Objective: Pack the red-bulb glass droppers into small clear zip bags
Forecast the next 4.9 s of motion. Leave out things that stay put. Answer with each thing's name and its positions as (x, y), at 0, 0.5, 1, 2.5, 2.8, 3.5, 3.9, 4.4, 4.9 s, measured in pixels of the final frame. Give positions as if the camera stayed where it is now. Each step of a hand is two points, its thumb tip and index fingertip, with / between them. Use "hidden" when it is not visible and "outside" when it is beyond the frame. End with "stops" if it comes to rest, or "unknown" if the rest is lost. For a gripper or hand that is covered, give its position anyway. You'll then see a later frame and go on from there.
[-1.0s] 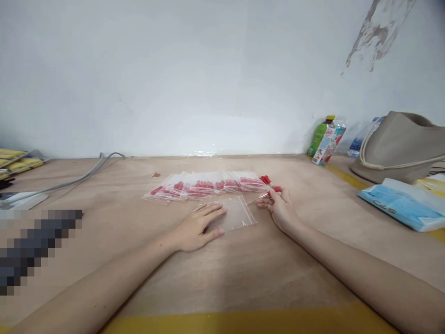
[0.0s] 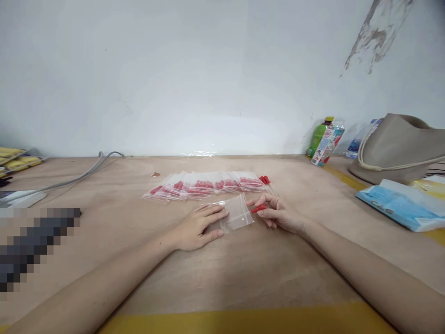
red-bulb glass dropper: (248, 213) (246, 209) (235, 221) (232, 227) stops
red-bulb glass dropper: (271, 187) (271, 187) (271, 187) (271, 187) (272, 188) (275, 193) (277, 197) (265, 204) (249, 210)
right hand: (258, 213)/(261, 208) (254, 206)/(257, 207) (247, 222)/(245, 217) (271, 187)/(270, 185) (269, 185)/(273, 185) unknown

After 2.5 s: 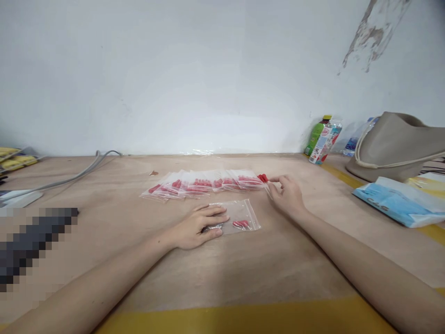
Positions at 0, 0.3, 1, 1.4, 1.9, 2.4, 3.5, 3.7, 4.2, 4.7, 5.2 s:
red-bulb glass dropper: (269, 186) (270, 186) (273, 191) (274, 195) (263, 202) (247, 208) (230, 221) stops
red-bulb glass dropper: hidden hidden (268, 185) (268, 185) (268, 185) (268, 185) (268, 185) (268, 185) (267, 184) (272, 185) (278, 199)

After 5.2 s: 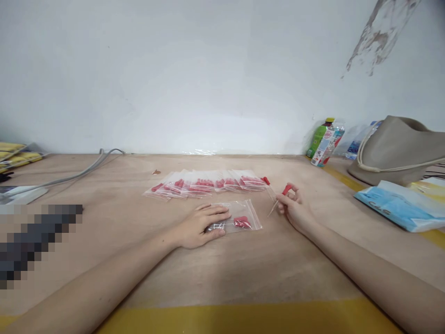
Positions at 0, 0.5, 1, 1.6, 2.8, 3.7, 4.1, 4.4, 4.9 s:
red-bulb glass dropper: (280, 199) (261, 205) (245, 211) (231, 217) hidden hidden hidden hidden hidden
red-bulb glass dropper: (270, 188) (270, 188) (270, 188) (270, 188) (270, 188) (269, 194) (256, 201) (248, 205) (236, 211)
right hand: (275, 193)/(286, 184) (271, 192)/(273, 195) (251, 211)/(256, 207) (271, 193)/(273, 189) (268, 184)/(270, 188) (269, 189)/(281, 186) (259, 196)/(265, 194) (251, 203)/(257, 200) (249, 208)/(250, 207)

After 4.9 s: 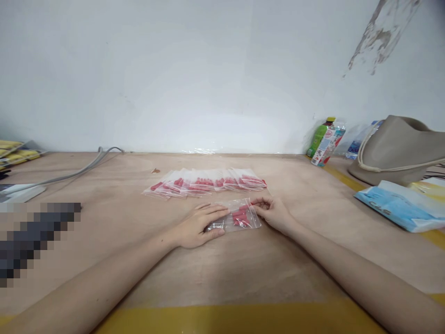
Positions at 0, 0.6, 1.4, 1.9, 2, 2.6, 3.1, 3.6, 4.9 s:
clear zip bag: (234, 215) (234, 215) (234, 215) (235, 216) (234, 215) (234, 216) (235, 215) (235, 220) (225, 219)
red-bulb glass dropper: (269, 190) (269, 189) (266, 193) (259, 197) (256, 197) (241, 206) (232, 210) hidden hidden
right hand: (249, 208)/(250, 207) (267, 187)/(271, 186) (266, 186)/(280, 176) (258, 192)/(266, 187) (256, 191)/(262, 188) (247, 205)/(250, 203) (245, 207)/(241, 207) (243, 208)/(244, 209) (240, 217)/(245, 217)

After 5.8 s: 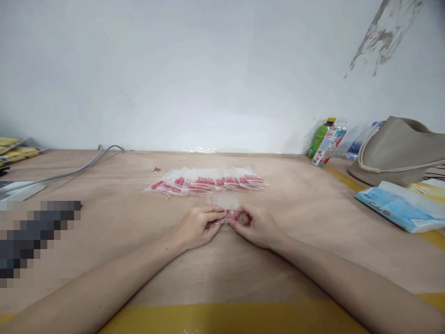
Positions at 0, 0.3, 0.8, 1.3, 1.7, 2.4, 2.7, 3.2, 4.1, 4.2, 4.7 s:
left hand: (221, 222)/(229, 217) (222, 221)/(230, 216) (220, 232)/(225, 214) (209, 222)/(218, 218) (208, 223)/(211, 222) (206, 221)/(206, 222) (213, 222)/(218, 218) (230, 220)/(231, 222) (213, 216)/(212, 217) (212, 215)/(211, 217) (219, 218)/(222, 212)
right hand: (233, 224)/(237, 221) (233, 220)/(238, 220) (241, 227)/(236, 217) (242, 220)/(240, 222) (244, 219)/(244, 222) (245, 221)/(242, 222) (241, 218)/(242, 222) (235, 219)/(238, 223) (246, 214)/(245, 218) (246, 214)/(246, 217) (244, 212)/(237, 210)

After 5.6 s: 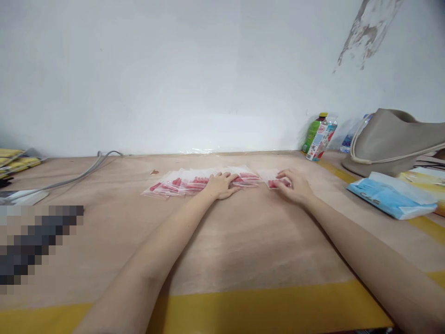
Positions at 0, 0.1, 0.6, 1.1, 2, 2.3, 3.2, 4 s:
zip bag filled with droppers: (245, 176) (245, 178) (222, 180) (228, 181) stops
overlapping pile of filled zip bags: (195, 182) (195, 182) (171, 185) stops
left hand: (241, 187)/(238, 177) (236, 186)/(236, 177) (210, 191)/(210, 183) (221, 187)/(226, 184) (229, 185)/(230, 185) (237, 183)/(236, 188) (225, 183)/(221, 188) (224, 186)/(218, 189)
right hand: (277, 183)/(275, 180) (264, 187)/(259, 176) (239, 190)/(231, 183) (238, 182)/(237, 184) (242, 184)/(244, 188) (240, 185)/(241, 188) (249, 181)/(248, 187) (247, 182)/(249, 186)

